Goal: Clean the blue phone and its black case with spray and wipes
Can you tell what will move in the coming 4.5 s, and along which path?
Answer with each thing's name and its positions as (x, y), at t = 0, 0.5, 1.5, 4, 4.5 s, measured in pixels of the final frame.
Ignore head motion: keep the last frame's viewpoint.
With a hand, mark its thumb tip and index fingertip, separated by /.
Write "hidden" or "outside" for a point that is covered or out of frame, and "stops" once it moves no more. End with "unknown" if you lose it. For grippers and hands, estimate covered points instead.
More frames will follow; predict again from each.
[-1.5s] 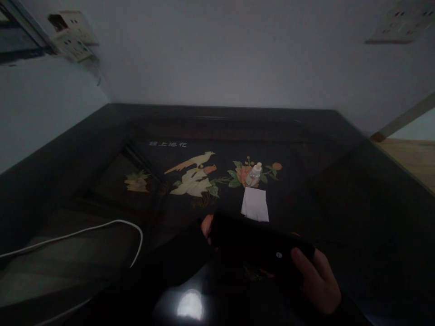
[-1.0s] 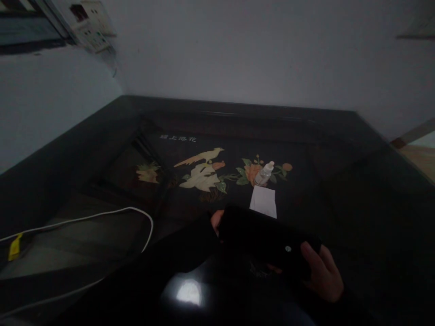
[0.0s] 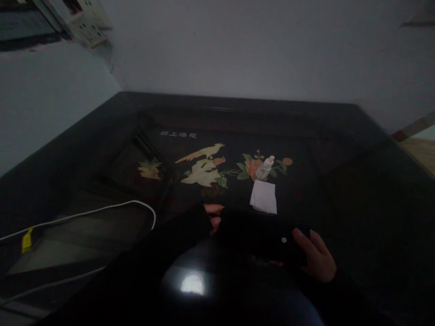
blue smartphone: (264, 235) (261, 239) (267, 247) (253, 238) (237, 248)
black phone case with strap: (264, 237) (261, 241) (267, 249) (250, 243) (240, 251)
left hand: (225, 218)/(229, 217) (221, 226)/(229, 217) (222, 232)/(232, 226) (219, 269)/(229, 205) outside/(223, 210)
right hand: (291, 228)/(284, 232) (286, 228)/(284, 240) (292, 246)/(286, 243) (294, 237)/(279, 232) (280, 245)/(265, 240)

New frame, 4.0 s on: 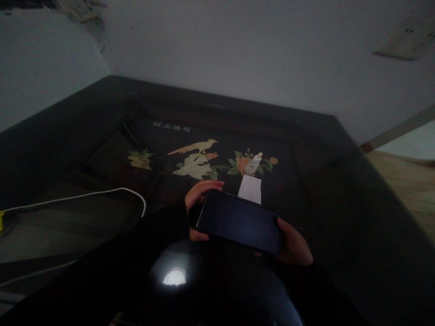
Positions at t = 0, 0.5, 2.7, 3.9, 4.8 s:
blue smartphone: (239, 222) (228, 230) hidden (205, 180) (208, 175)
black phone case with strap: (236, 225) (228, 230) (230, 189) (231, 185) (233, 188)
left hand: (208, 245)/(220, 192) (201, 285)/(215, 191) unknown
right hand: (274, 221)/(262, 219) (262, 227)/(249, 224) (230, 210)/(229, 204) (222, 210)/(226, 209) (272, 177)/(268, 179)

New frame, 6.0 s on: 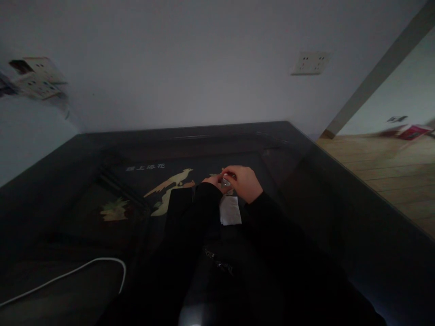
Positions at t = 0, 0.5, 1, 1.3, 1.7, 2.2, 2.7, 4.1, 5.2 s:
white wipe: (230, 211) (230, 211) (230, 211) (230, 211) (230, 211) (230, 211) (230, 211) (230, 212) (185, 227)
white dropper bottle cap: (226, 176) (226, 177) (226, 174) (229, 170) (226, 189) (238, 164) (229, 171) (227, 176) (227, 176)
right hand: (225, 176)/(222, 175) (224, 176)/(226, 178) (226, 176)/(224, 177) (230, 167)/(226, 167) (228, 190)/(228, 192) (238, 164)/(237, 163) (230, 170)/(228, 170) (237, 206)/(239, 203) (213, 229)/(220, 223)

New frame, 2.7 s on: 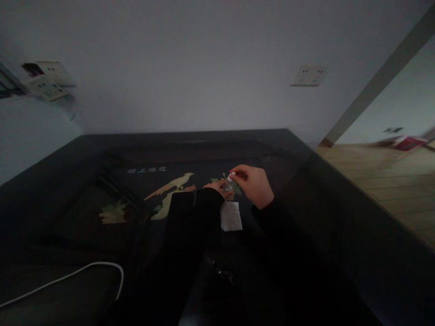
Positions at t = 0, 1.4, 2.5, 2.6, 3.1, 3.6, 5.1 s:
black phone case with strap: hidden hidden (207, 217) (208, 216) (228, 245) (227, 258) (223, 244)
white wipe: (231, 216) (231, 217) (186, 232) (186, 235) (198, 231) (208, 236) (250, 258)
left hand: (231, 193)/(228, 184) (227, 192)/(218, 170) (194, 233)/(196, 220) (193, 237)/(198, 215) (200, 237)/(204, 228) (204, 236)/(205, 232) (241, 251)/(243, 253)
right hand: (232, 176)/(230, 175) (238, 211)/(240, 208) (215, 235)/(221, 228) (216, 235)/(223, 229) (249, 247)/(245, 243) (248, 256)/(238, 248) (254, 261)/(239, 246)

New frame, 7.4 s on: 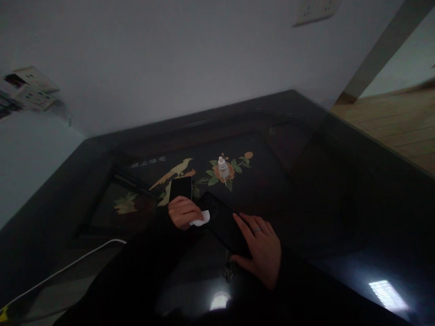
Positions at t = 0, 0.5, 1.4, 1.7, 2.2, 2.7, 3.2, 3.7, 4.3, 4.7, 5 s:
black phone case with strap: (225, 224) (224, 223) (227, 219) (226, 216) (225, 214) (222, 213) stops
white wipe: (203, 218) (206, 227) (223, 232) (227, 231) (235, 236) (228, 220) (236, 230) (244, 219) (248, 221) (239, 215) (201, 197)
left hand: (200, 218)/(204, 220) (208, 225)/(210, 227) (221, 226)/(224, 229) (231, 230)/(234, 233) (232, 229)/(234, 232) (226, 217)/(232, 214) (239, 224)/(240, 223) (241, 222)/(244, 222) (248, 222)/(247, 223) (240, 214)/(240, 215) (201, 197)/(207, 196)
right hand: (233, 252)/(234, 215) (233, 251)/(235, 213) (241, 245)/(236, 211) (247, 242)/(235, 208) (243, 240)/(245, 199) (238, 243)/(242, 205) stops

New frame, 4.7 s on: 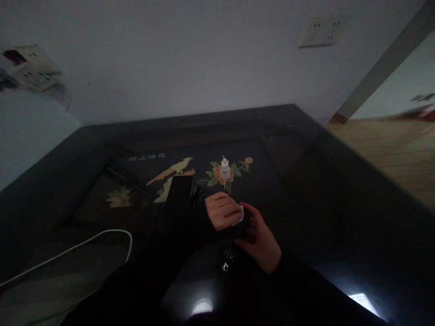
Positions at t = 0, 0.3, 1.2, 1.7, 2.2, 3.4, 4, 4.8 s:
white wipe: (240, 216) (203, 196) (202, 191) (204, 188) (196, 213) (217, 205) (234, 230) (220, 201)
left hand: (241, 215)/(240, 217) (203, 196)/(208, 196) (199, 195)/(204, 193) (200, 191)/(204, 189) (197, 209)/(199, 213) (218, 203)/(221, 205) (233, 229)/(235, 230) (220, 202)/(223, 200)

